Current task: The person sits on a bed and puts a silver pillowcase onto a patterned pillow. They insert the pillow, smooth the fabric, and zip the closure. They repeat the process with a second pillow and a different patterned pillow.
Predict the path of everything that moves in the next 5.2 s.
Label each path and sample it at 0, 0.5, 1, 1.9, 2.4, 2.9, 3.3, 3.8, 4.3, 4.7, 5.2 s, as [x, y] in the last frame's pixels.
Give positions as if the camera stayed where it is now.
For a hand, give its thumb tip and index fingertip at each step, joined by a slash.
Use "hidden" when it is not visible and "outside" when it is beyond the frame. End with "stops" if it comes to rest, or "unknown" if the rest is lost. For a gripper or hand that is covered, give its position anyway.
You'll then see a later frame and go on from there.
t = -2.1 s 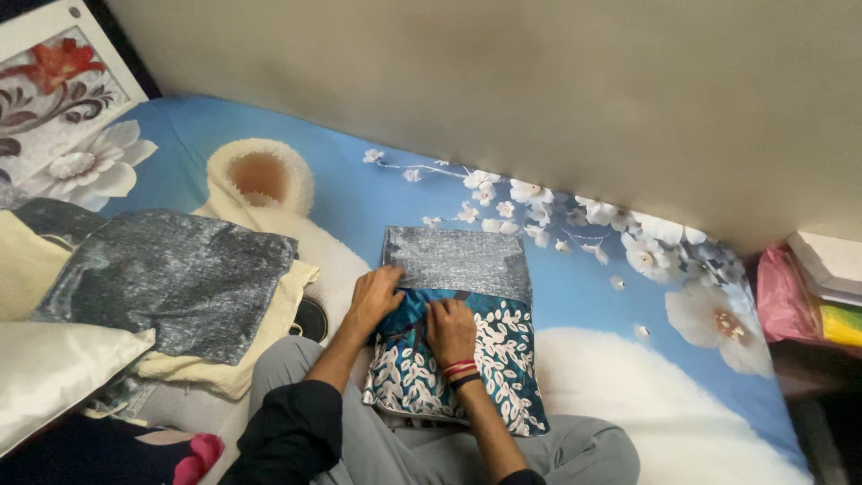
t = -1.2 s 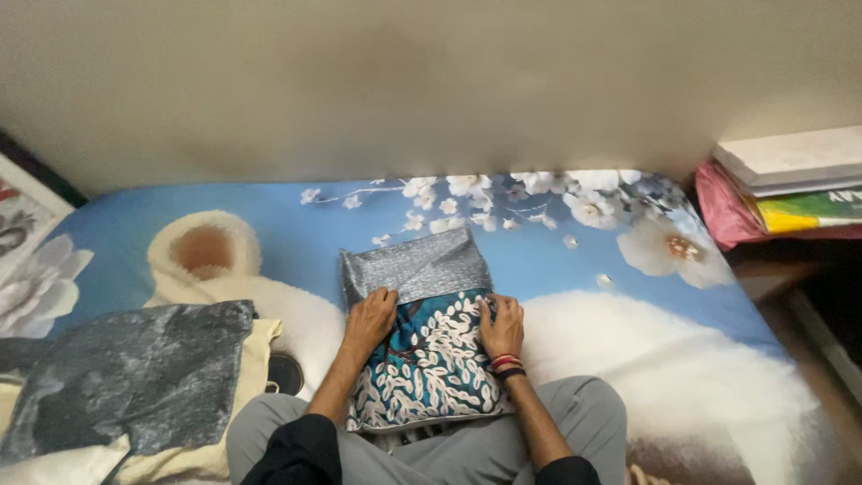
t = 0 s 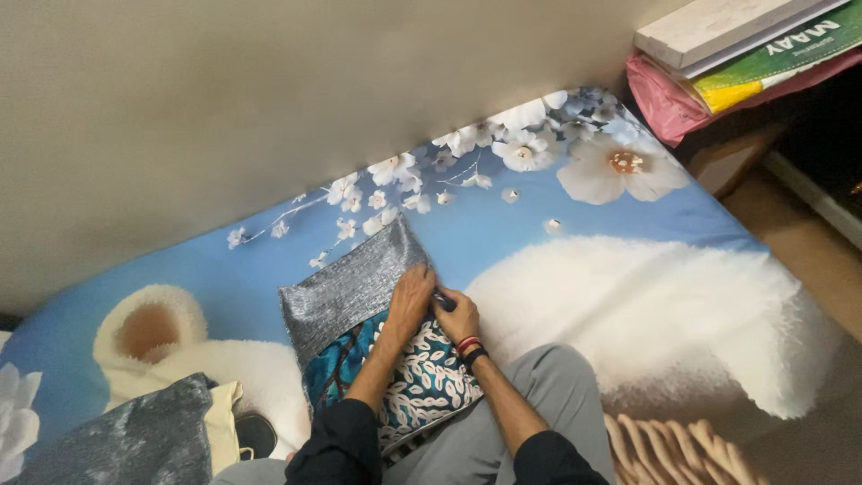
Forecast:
silver pillowcase: [350, 287] [349, 285] [349, 291] [332, 297] [330, 292] [316, 308] [310, 301] [306, 307] [293, 308] [315, 298] [339, 293]
teal leaf-patterned pillow: [392, 368] [391, 363] [385, 367] [377, 377] [372, 370] [366, 380] [369, 376] [358, 376] [345, 380] [349, 369] [369, 367]
left hand: [426, 287]/[427, 281] [425, 295]/[413, 278] [407, 301]/[403, 289] [367, 324]/[371, 305] [302, 351]/[301, 341] [294, 365]/[289, 363] [285, 366]/[289, 365] [283, 370]/[285, 368] [302, 347]/[300, 344] [311, 347]/[307, 341] [320, 341]/[316, 319]
right hand: [434, 300]/[439, 290] [437, 274]/[445, 278] [438, 285]/[444, 284] [411, 295]/[412, 292] [419, 283]/[427, 282] [309, 371]/[312, 362] [292, 384]/[296, 379] [286, 372]/[289, 365] [326, 344]/[330, 341] [351, 334]/[350, 323] [399, 299]/[418, 308]

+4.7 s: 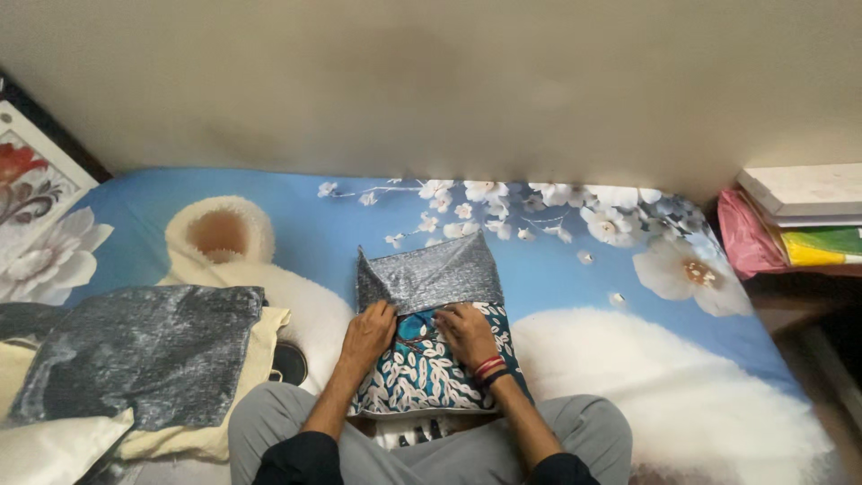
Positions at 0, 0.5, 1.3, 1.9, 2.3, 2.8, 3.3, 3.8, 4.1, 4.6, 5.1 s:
silver pillowcase: [430, 278] [435, 283] [427, 289] [433, 274] [429, 283] [431, 286] [432, 286] [443, 286] [440, 286] [439, 288] [410, 286]
teal leaf-patterned pillow: [430, 353] [433, 360] [434, 380] [439, 357] [444, 362] [442, 361] [445, 364] [453, 364] [443, 361] [440, 363] [425, 362]
left hand: [394, 319]/[392, 312] [389, 318]/[392, 297] [357, 262]/[350, 267] [439, 275]/[432, 263] [480, 308]/[480, 306] [492, 308]/[495, 305] [502, 307]/[504, 304] [516, 309]/[514, 309] [507, 322]/[505, 319] [390, 324]/[393, 313] [341, 338]/[341, 334]
right hand: [440, 323]/[441, 313] [482, 311]/[491, 326] [496, 264]/[503, 270] [510, 286]/[519, 292] [502, 331]/[510, 335] [498, 331]/[500, 326] [505, 327]/[502, 325] [507, 329]/[506, 323] [508, 327]/[509, 324] [511, 323]/[515, 320] [393, 379]/[397, 345]

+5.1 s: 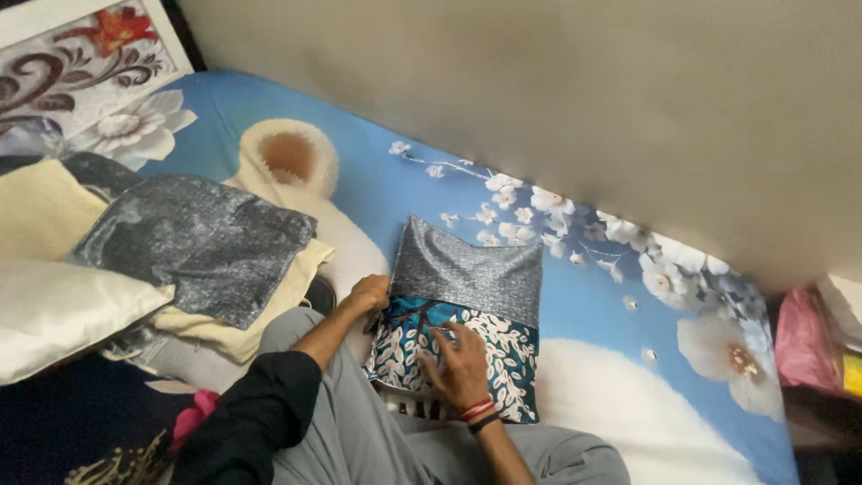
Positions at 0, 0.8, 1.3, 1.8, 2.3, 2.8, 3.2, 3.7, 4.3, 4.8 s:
silver pillowcase: [467, 276] [466, 266] [474, 268] [465, 269] [470, 268] [486, 272] [487, 273] [495, 281] [502, 281] [502, 275]
teal leaf-patterned pillow: [455, 350] [461, 340] [466, 341] [461, 339] [464, 337] [477, 334] [477, 333] [475, 340] [468, 338] [483, 334]
left hand: [383, 299]/[383, 294] [405, 290]/[405, 275] [417, 293]/[418, 290] [393, 300]/[385, 295] [390, 300]/[386, 299] [509, 312]/[514, 298] [538, 311]/[541, 308] [544, 331]/[549, 327] [547, 347]/[546, 342] [439, 287]/[455, 275]
right hand: [427, 354]/[442, 325] [409, 340]/[416, 316] [430, 316]/[429, 302] [407, 318]/[417, 306] [405, 311]/[409, 309] [548, 339]/[556, 337] [530, 342]/[550, 335] [534, 344]/[552, 339] [530, 352]/[547, 349] [519, 334]/[545, 324]

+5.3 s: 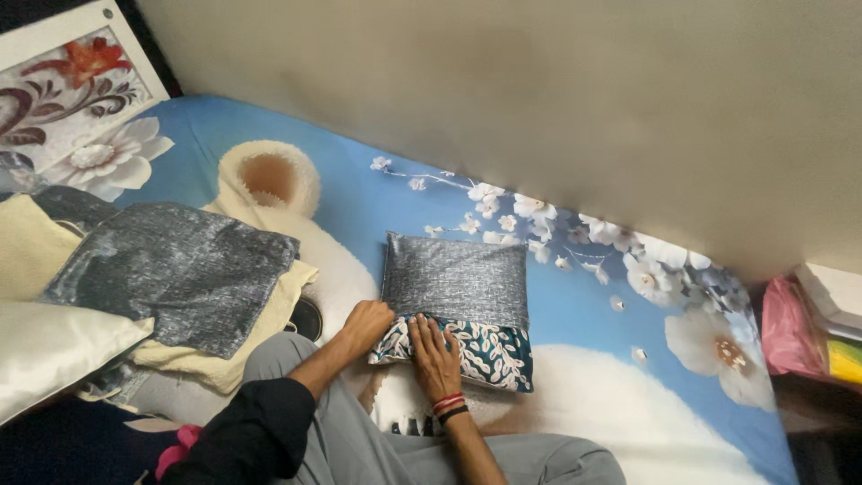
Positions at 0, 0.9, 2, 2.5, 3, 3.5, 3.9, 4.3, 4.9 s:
silver pillowcase: [455, 283] [447, 275] [448, 257] [453, 253] [444, 256] [442, 265] [441, 266] [445, 269] [444, 260]
teal leaf-patterned pillow: [455, 348] [445, 334] [435, 287] [441, 284] [444, 297] [449, 311] [451, 316] [446, 314] [432, 296]
left hand: [383, 328]/[382, 326] [377, 310]/[382, 302] [419, 325]/[415, 318] [410, 313]/[411, 311] [391, 325]/[392, 324] [386, 315]/[389, 314] [409, 339]/[411, 316] [409, 330]/[404, 314] [397, 290]/[393, 280]
right hand: [420, 351]/[414, 320] [410, 363]/[421, 312] [438, 306]/[427, 264] [440, 301]/[424, 265] [417, 309]/[387, 279] [404, 319]/[403, 308] [417, 345]/[406, 321] [453, 346]/[459, 311] [444, 351]/[459, 307]

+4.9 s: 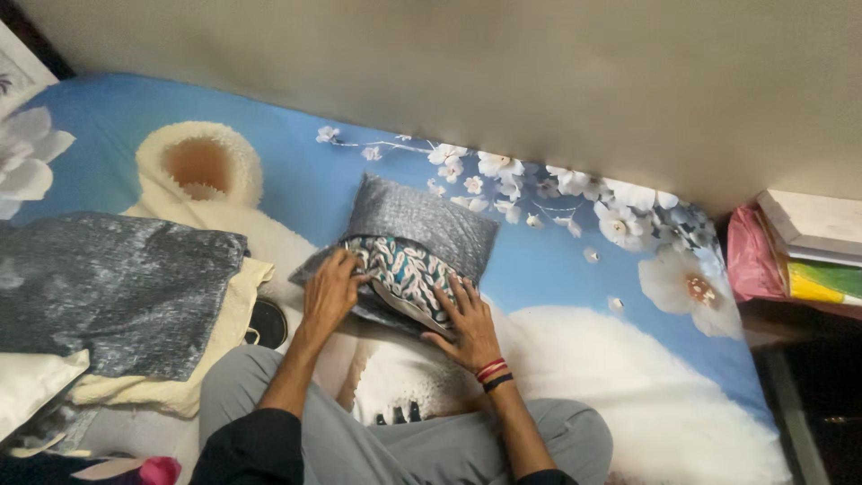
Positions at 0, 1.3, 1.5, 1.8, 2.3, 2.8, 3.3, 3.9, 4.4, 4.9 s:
silver pillowcase: [415, 237] [403, 234] [400, 232] [400, 234] [397, 235] [402, 245] [407, 244] [411, 268] [437, 282] [434, 285]
teal leaf-patterned pillow: [407, 278] [378, 253] [382, 254] [384, 261] [383, 254] [385, 264] [386, 262] [405, 282] [442, 300] [433, 296]
left hand: [368, 276]/[362, 266] [388, 308]/[394, 293] [388, 305]/[391, 292] [394, 309]/[398, 294] [413, 323]/[407, 308] [426, 328]/[417, 309] [423, 316]/[418, 309] [413, 304]/[397, 295] [427, 317]/[411, 303] [411, 303]/[400, 294]
right hand: [427, 334]/[437, 288] [427, 293]/[419, 267] [419, 303]/[412, 281] [422, 314]/[409, 289] [424, 289]/[419, 265] [440, 310]/[428, 292] [418, 343]/[430, 304] [458, 310]/[461, 312] [477, 318]/[485, 313] [474, 303]/[482, 304]

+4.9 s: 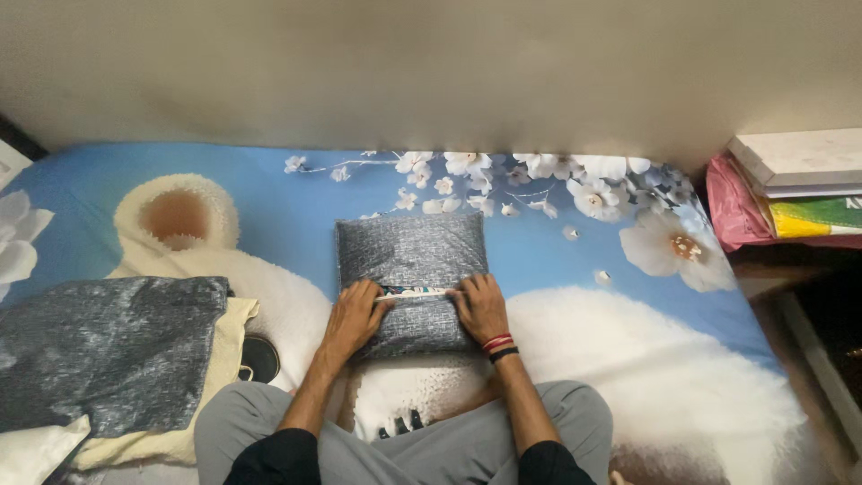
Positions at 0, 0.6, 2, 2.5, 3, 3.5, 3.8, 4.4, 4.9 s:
silver pillowcase: [414, 280] [416, 282] [405, 270] [393, 275] [396, 275] [415, 294] [416, 293] [407, 288] [413, 277]
teal leaf-patterned pillow: [415, 291] hidden hidden hidden [395, 281] [409, 302] [409, 299] [412, 294] [414, 289]
left hand: [392, 300]/[380, 294] [382, 277]/[379, 279] [375, 291]/[366, 289] [362, 282]/[359, 271] [353, 247]/[350, 264] [334, 219]/[332, 231] [327, 244]/[339, 271] [327, 278]/[326, 289] [408, 222]/[393, 198]
right hand: [453, 290]/[462, 289] [447, 286]/[462, 289] [445, 287]/[455, 288] [399, 274]/[406, 264] [431, 234]/[436, 238] [473, 200]/[482, 208] [496, 247]/[492, 266] [484, 273]/[489, 283] [439, 214]/[457, 194]

